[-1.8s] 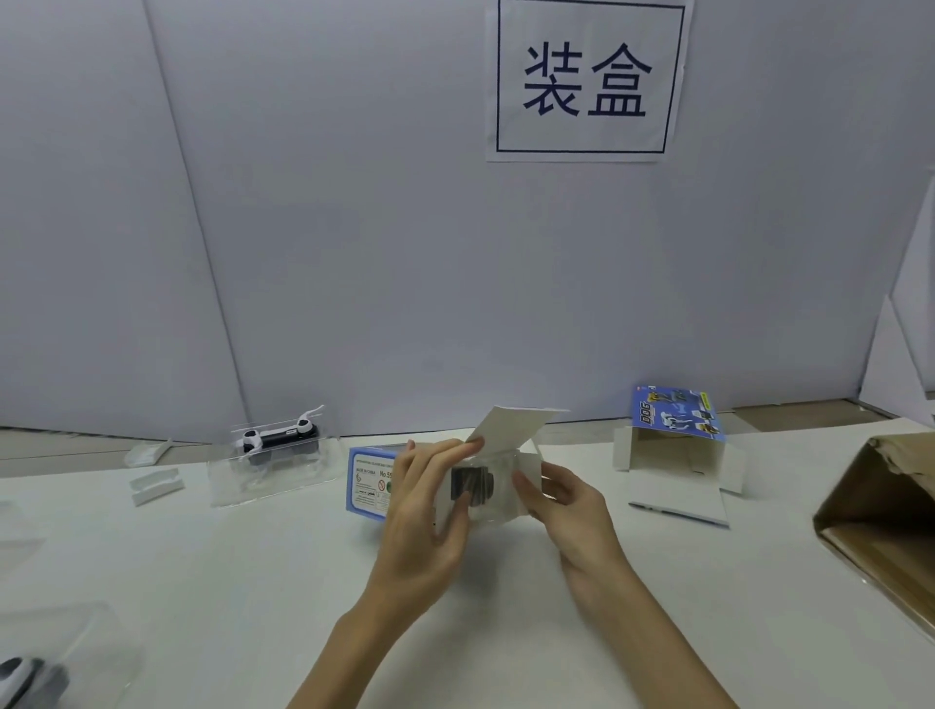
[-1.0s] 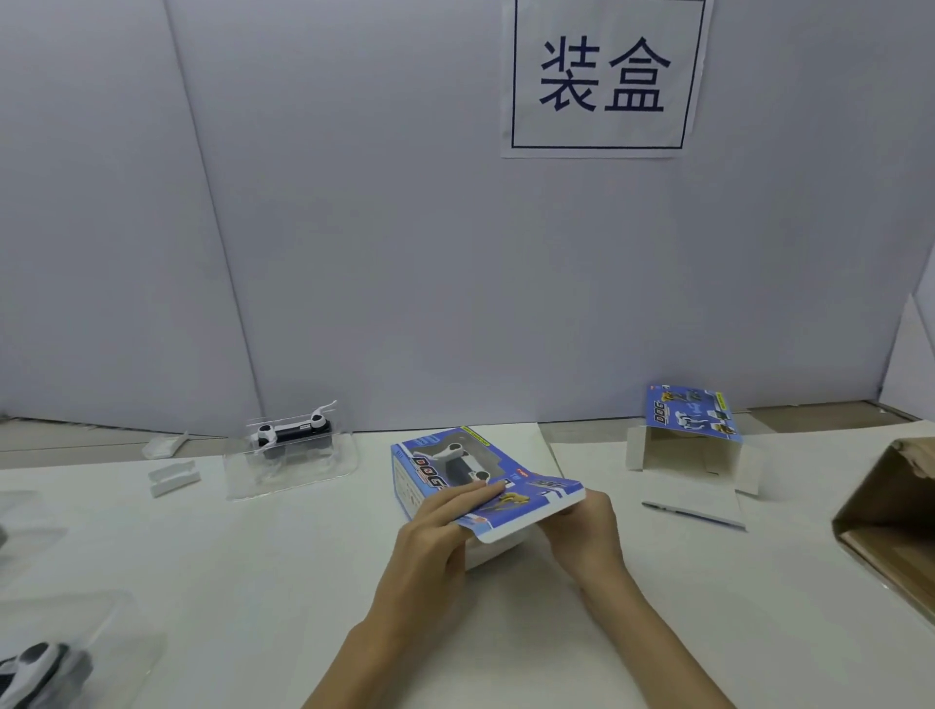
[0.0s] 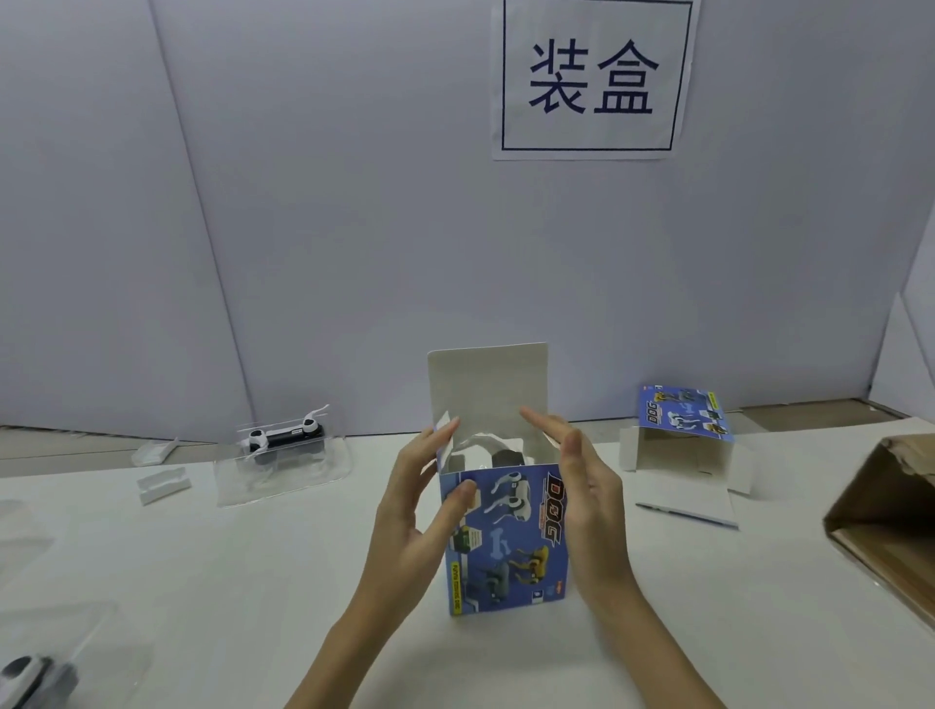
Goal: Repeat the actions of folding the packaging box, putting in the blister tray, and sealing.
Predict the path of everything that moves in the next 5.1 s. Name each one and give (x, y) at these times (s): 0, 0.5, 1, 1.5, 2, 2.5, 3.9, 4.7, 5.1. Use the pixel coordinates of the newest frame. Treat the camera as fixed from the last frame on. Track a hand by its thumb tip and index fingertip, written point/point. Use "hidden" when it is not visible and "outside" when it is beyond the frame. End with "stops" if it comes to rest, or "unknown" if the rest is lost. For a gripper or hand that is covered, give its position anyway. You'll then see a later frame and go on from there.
blue DOG toy box: (504, 529) (506, 532) (506, 528) (506, 525) (506, 524) (471, 479) (430, 503) (429, 497) (427, 493)
left hand: (468, 480)/(454, 423) (466, 456)/(471, 453) (465, 453)/(433, 431) (469, 467)/(459, 446) (461, 464)/(463, 437) (518, 497)/(434, 415) (500, 552)/(485, 468) (509, 510)/(464, 427) (508, 509)/(465, 434)
right hand: (573, 430)/(527, 409) (554, 445)/(525, 425) (563, 433)/(536, 416) (583, 434)/(536, 433) (543, 440)/(533, 424) (528, 455)/(540, 443) (499, 476)/(488, 423) (504, 464)/(490, 419) (508, 465)/(494, 424)

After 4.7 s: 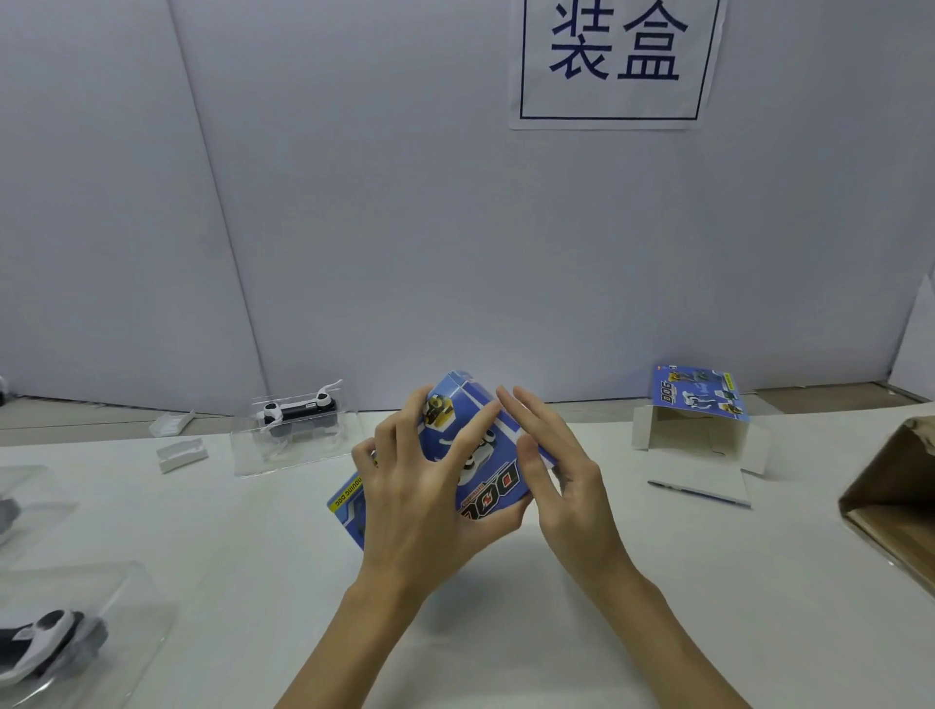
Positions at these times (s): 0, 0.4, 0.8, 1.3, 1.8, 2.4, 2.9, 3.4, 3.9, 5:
blue DOG toy box: (446, 468) (444, 464) (437, 463) (431, 460) (457, 488) (456, 527) (459, 525) (460, 526) (468, 519) (469, 439)
left hand: (525, 483)/(480, 400) (524, 482)/(482, 407) (516, 479)/(478, 402) (504, 478)/(464, 401) (455, 429)/(412, 367) (436, 420)/(429, 409) (442, 429)/(422, 409) (437, 425)/(425, 416) (438, 420)/(409, 384) (414, 431)/(422, 424)
right hand: (522, 437)/(507, 392) (525, 438)/(511, 398) (521, 434)/(503, 394) (505, 445)/(496, 393) (527, 439)/(531, 407) (520, 438)/(516, 410) (495, 452)/(498, 411) (493, 447)/(497, 415) (504, 443)/(513, 399) (536, 441)/(528, 408)

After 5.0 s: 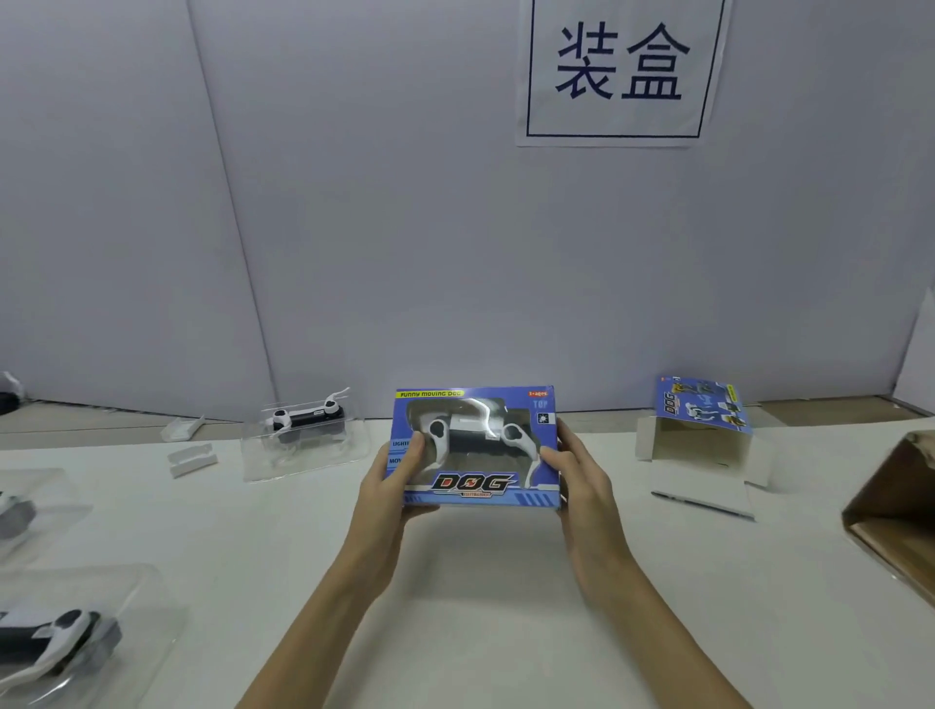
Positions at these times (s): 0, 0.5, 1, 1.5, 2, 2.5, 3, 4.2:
blue DOG toy box: (475, 447) (479, 466) (459, 493) (927, 350) hidden hidden hidden hidden
clear blister tray with robot dog: (475, 441) (479, 456) (463, 481) (919, 350) hidden hidden hidden hidden
blue DOG toy box: (703, 425) (703, 425) (703, 425) (703, 425) (703, 425) (680, 425) (634, 424) (513, 473)
left hand: (422, 439)/(429, 432) (429, 439)/(435, 432) (393, 439)/(397, 434) (359, 441)/(401, 459) (378, 446)/(416, 471) (385, 450)/(420, 473) (411, 469)/(425, 473) (475, 475)/(442, 400)
right hand: (541, 450)/(533, 417) (546, 434)/(544, 427) (534, 464)/(525, 501) (826, 391)/(813, 411) (648, 492)/(638, 498) (650, 508)/(629, 481) (598, 447)/(567, 417) (538, 442)/(576, 387)

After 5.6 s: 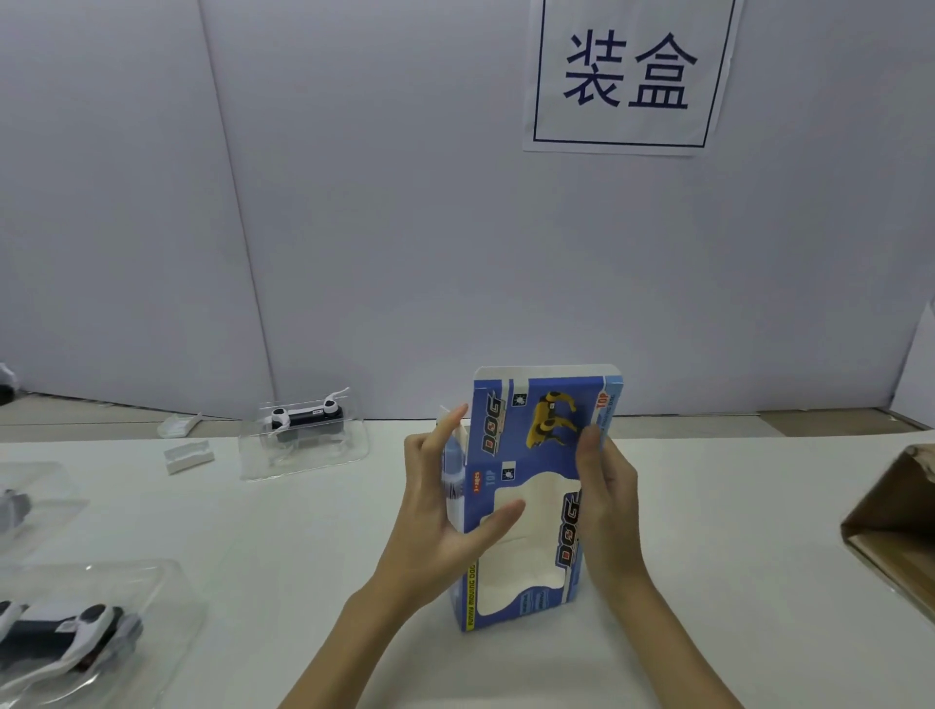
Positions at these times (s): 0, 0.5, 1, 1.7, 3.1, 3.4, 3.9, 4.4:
blue DOG toy box: (526, 512) (527, 518) (528, 520) (505, 502) (495, 535) (497, 534) (494, 531) (493, 503)
left hand: (519, 494)/(464, 406) (516, 483)/(488, 436) (528, 476)/(524, 447) (471, 435)/(470, 417) (481, 458)/(445, 423) (485, 464)/(451, 432) (458, 436)/(454, 425) (488, 460)/(462, 408)
right hand: (583, 421)/(551, 426) (588, 429)/(549, 432) (594, 429)/(551, 422) (532, 441)/(572, 405) (547, 441)/(557, 427) (563, 443)/(547, 424) (537, 450)/(538, 430) (567, 428)/(563, 426)

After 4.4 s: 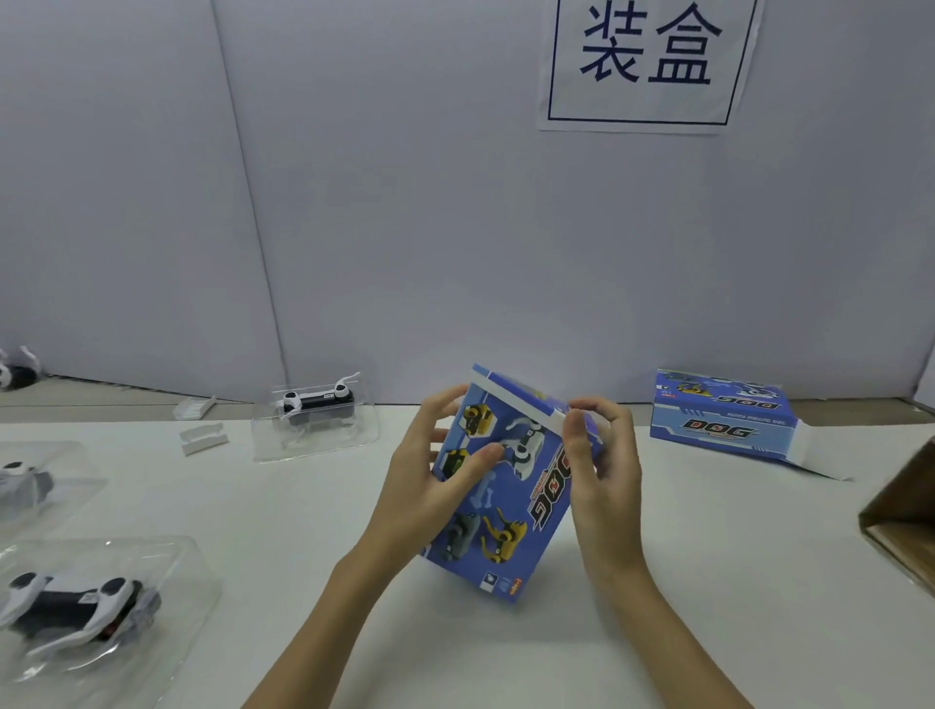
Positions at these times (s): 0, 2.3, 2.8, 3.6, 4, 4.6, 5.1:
blue DOG toy box: (504, 485) (416, 472) (411, 475) (404, 454) (370, 452) (377, 450) (386, 450)
clear blister tray with robot dog: (76, 610) (76, 610) (83, 604) (570, 418) (570, 432) (504, 480) (516, 486)
left hand: (499, 442)/(473, 390) (417, 522)/(410, 503) (482, 514)/(464, 475) (449, 506)/(464, 492) (426, 460)/(425, 400) (419, 461)/(440, 397) (433, 468)/(459, 408)
right hand: (580, 411)/(575, 409) (379, 496)/(333, 480) (47, 627)/(88, 535) (570, 421)/(549, 406) (563, 431)/(539, 420) (505, 463)/(517, 423) (510, 476)/(517, 418)

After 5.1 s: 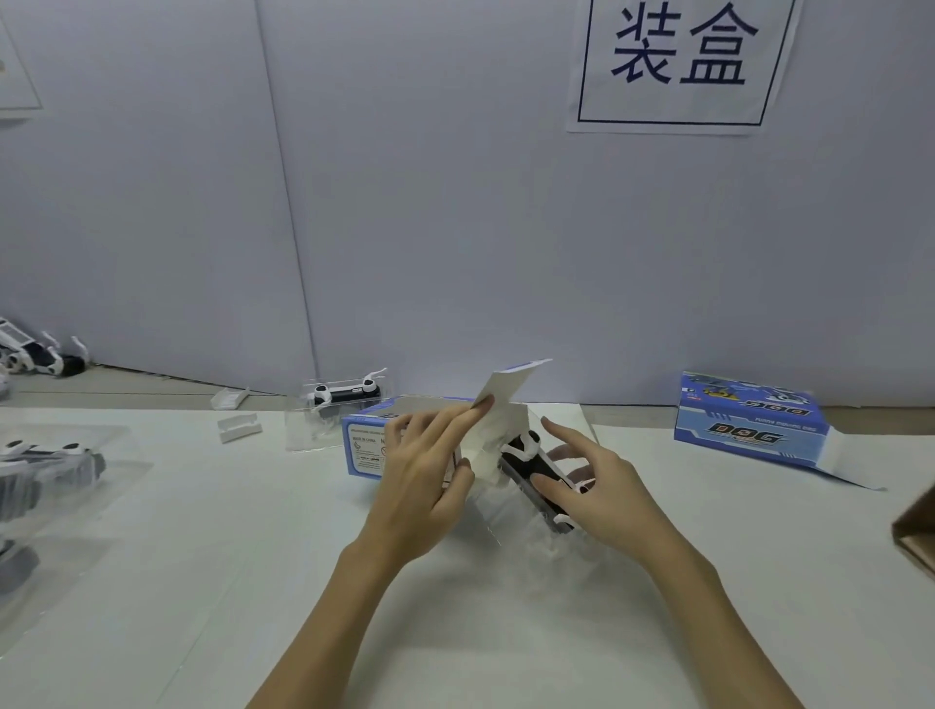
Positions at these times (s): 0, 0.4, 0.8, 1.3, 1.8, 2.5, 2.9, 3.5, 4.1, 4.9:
blue DOG toy box: (416, 443) (422, 448) (466, 465) (478, 462) (480, 462) (508, 495) (509, 498) (510, 503) (511, 499) (508, 492)
clear blister tray with robot dog: (541, 482) (542, 490) (550, 499) (533, 481) (514, 461) (505, 418) (506, 426) (513, 433) (508, 428) hidden
left hand: (461, 462)/(487, 405) (462, 468)/(493, 416) (534, 498)/(540, 448) (533, 490)/(552, 441) (509, 466)/(534, 424) (498, 424)/(460, 405) (495, 427)/(467, 413) (460, 419)/(496, 421) (463, 407)/(462, 371) (478, 423)/(475, 398)
right hand: (535, 473)/(542, 416) (537, 481)/(542, 423) (598, 458)/(582, 434) (572, 472)/(550, 453) (551, 443)/(551, 445) (558, 415)/(561, 374) (564, 413)/(533, 412) (570, 422)/(526, 419) (568, 413)/(580, 361) (544, 427)/(543, 405)

